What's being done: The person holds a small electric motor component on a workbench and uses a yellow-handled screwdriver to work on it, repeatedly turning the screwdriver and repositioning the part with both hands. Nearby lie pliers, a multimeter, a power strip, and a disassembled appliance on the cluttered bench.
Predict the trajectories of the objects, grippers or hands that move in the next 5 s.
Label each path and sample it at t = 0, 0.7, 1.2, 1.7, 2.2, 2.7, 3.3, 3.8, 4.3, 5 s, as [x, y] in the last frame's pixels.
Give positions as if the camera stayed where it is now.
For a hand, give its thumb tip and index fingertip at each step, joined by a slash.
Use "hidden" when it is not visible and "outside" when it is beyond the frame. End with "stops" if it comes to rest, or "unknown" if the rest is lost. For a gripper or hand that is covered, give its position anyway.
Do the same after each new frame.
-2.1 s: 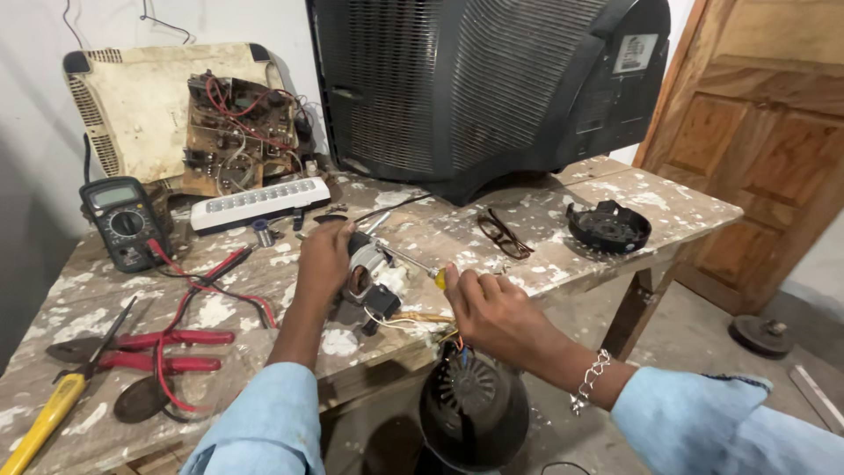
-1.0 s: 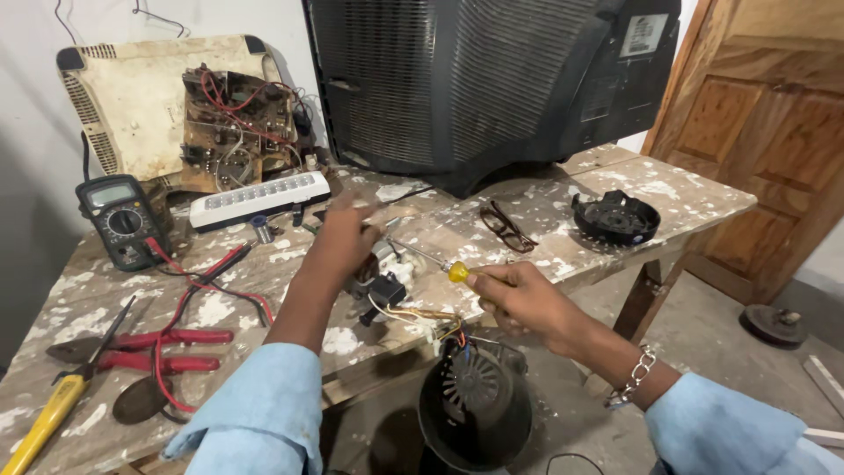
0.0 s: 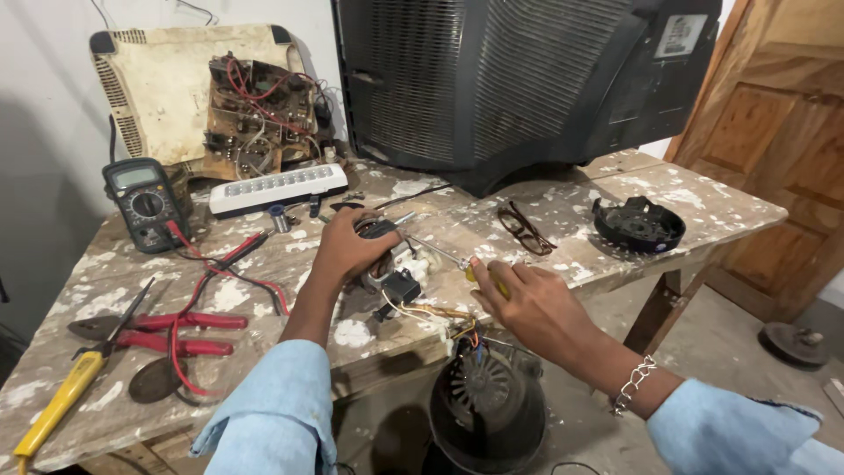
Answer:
yellow-handled screwdriver: [471, 270] [475, 268] [473, 267] [473, 268] [476, 271] [471, 268] [468, 269] [470, 248] [442, 243] [430, 242]
left hand: [400, 236]/[376, 218] [411, 238]/[428, 231] [395, 237]/[410, 233] [392, 214]/[389, 215] [393, 226]/[395, 223] [394, 234]/[408, 230] [381, 242]/[394, 241] [385, 231]/[398, 233] [394, 233]/[398, 236] [397, 231]/[397, 231]
right hand: [485, 297]/[478, 259] [493, 287]/[477, 261] [502, 266]/[502, 296] [498, 277]/[484, 285] [528, 299]/[489, 258] [487, 291]/[483, 261] [492, 267]/[497, 299] [486, 266]/[481, 260] [456, 257]/[452, 252] [439, 254]/[439, 248]

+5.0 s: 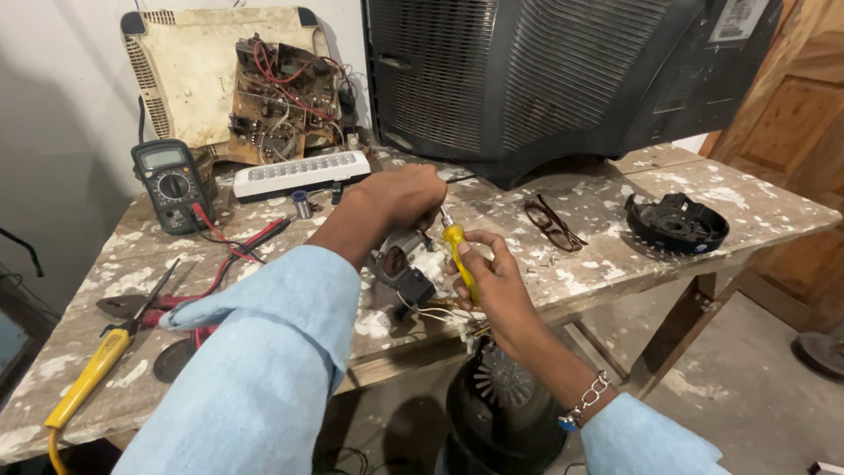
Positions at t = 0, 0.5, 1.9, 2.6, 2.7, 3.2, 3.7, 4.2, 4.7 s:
yellow-handled screwdriver: [452, 234] [446, 234] [484, 231] [486, 260] [488, 262] [484, 261] [485, 257] [475, 263] [472, 267]
left hand: [418, 221]/[419, 221] [402, 222]/[408, 228] [406, 226]/[414, 214] [385, 202]/[383, 209] [384, 202]/[382, 211] [380, 201]/[380, 211] [386, 199]/[383, 211] [411, 209]/[403, 192] [398, 245]/[427, 234]
right hand: [462, 246]/[461, 240] [450, 253]/[439, 249] [500, 251]/[504, 230] [501, 272]/[499, 268] [504, 275]/[503, 270] [496, 274]/[496, 257] [493, 261]/[504, 261] [502, 300]/[486, 279] [484, 310]/[481, 278]

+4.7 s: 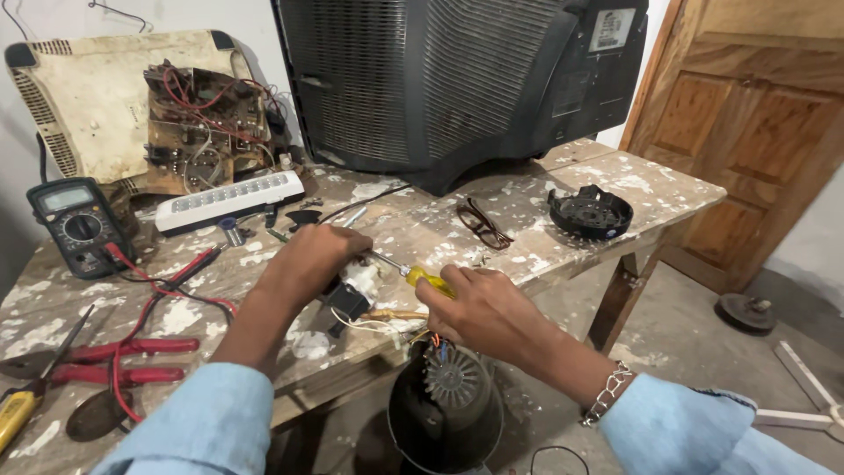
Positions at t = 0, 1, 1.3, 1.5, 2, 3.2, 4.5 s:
yellow-handled screwdriver: [414, 274] [424, 267] [430, 261] [420, 271] [426, 266] [434, 259] [427, 272]
left hand: [342, 261]/[370, 247] [316, 210]/[318, 231] [317, 207]/[322, 224] [317, 210]/[325, 222] stops
right hand: [430, 316]/[424, 284] [449, 279]/[440, 287] [484, 269]/[434, 247] [428, 297]/[430, 265] [432, 284]/[450, 264] [475, 256]/[463, 286] [433, 294]/[439, 256]

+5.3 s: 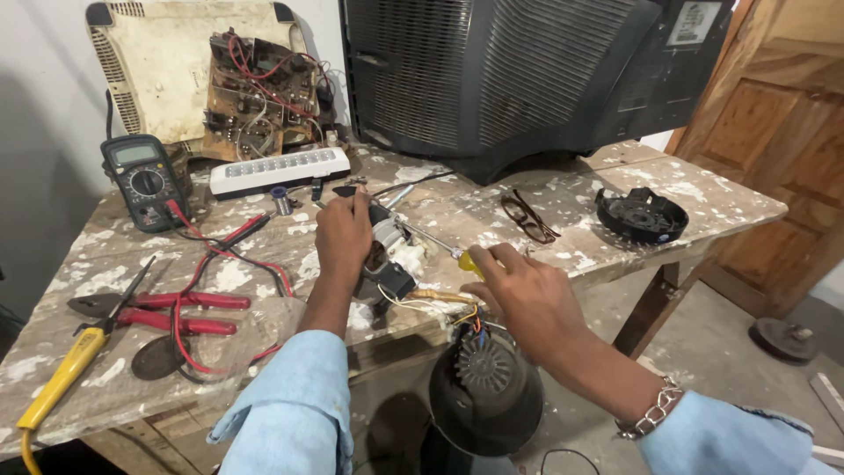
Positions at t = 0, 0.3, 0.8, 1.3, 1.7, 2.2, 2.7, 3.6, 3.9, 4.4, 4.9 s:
right hand: [468, 289]/[474, 250] [480, 265]/[493, 234] [487, 276]/[494, 277] [483, 283]/[492, 249] [500, 273]/[497, 245] [492, 275]/[498, 257] [492, 274]/[502, 259] [497, 279]/[498, 250] [500, 285]/[494, 246] [487, 265]/[490, 249] [491, 284]/[488, 245]

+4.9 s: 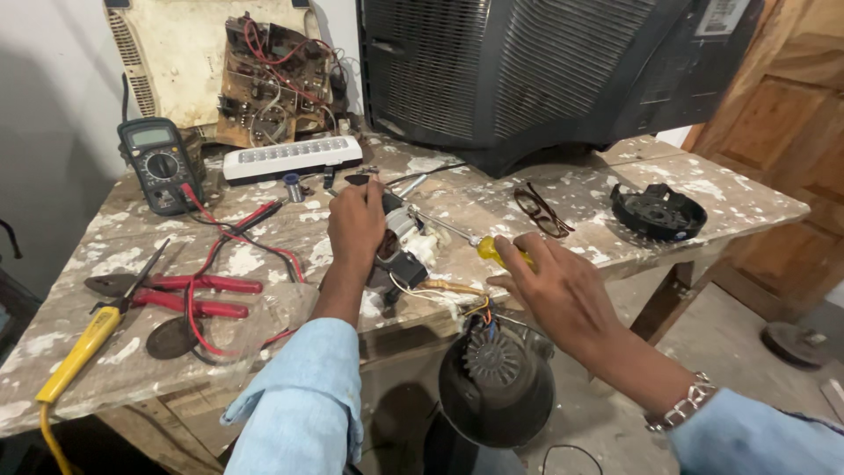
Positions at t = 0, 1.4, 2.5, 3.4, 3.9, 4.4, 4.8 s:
left hand: [376, 175]/[380, 194] [376, 175]/[379, 192] [377, 173]/[380, 194] [376, 174]/[382, 190] [375, 175]/[381, 191] [381, 174]/[380, 193] [420, 209]/[428, 206]
right hand: [501, 277]/[500, 238] [506, 269]/[494, 236] [494, 259]/[507, 248] [497, 276]/[481, 262] [491, 265]/[495, 240] [515, 274]/[493, 242] [520, 281]/[494, 250]

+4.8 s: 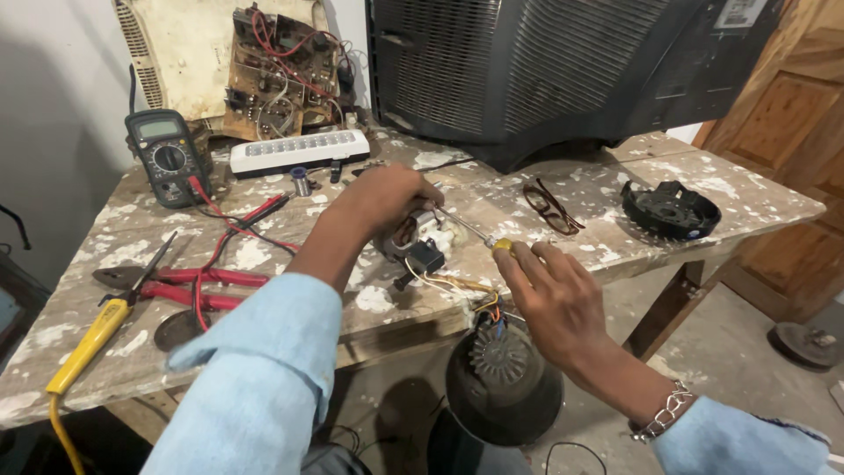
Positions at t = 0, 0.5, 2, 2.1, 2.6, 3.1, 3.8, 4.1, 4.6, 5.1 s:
yellow-handled screwdriver: [498, 245] [510, 249] [497, 207] [509, 179] [443, 165] [449, 162] [428, 184] [435, 179] [428, 176] [425, 183]
left hand: [427, 205]/[435, 202] [412, 200]/[419, 199] [412, 199]/[418, 192] [405, 199]/[410, 190] [395, 193]/[402, 186] stops
right hand: [528, 278]/[502, 247] [517, 266]/[529, 244] [478, 223]/[485, 239] [466, 212]/[473, 219] [421, 208]/[438, 209] [423, 202]/[442, 202] [423, 209]/[434, 206] [427, 202]/[433, 211] [422, 202]/[430, 207] [423, 208]/[424, 202]

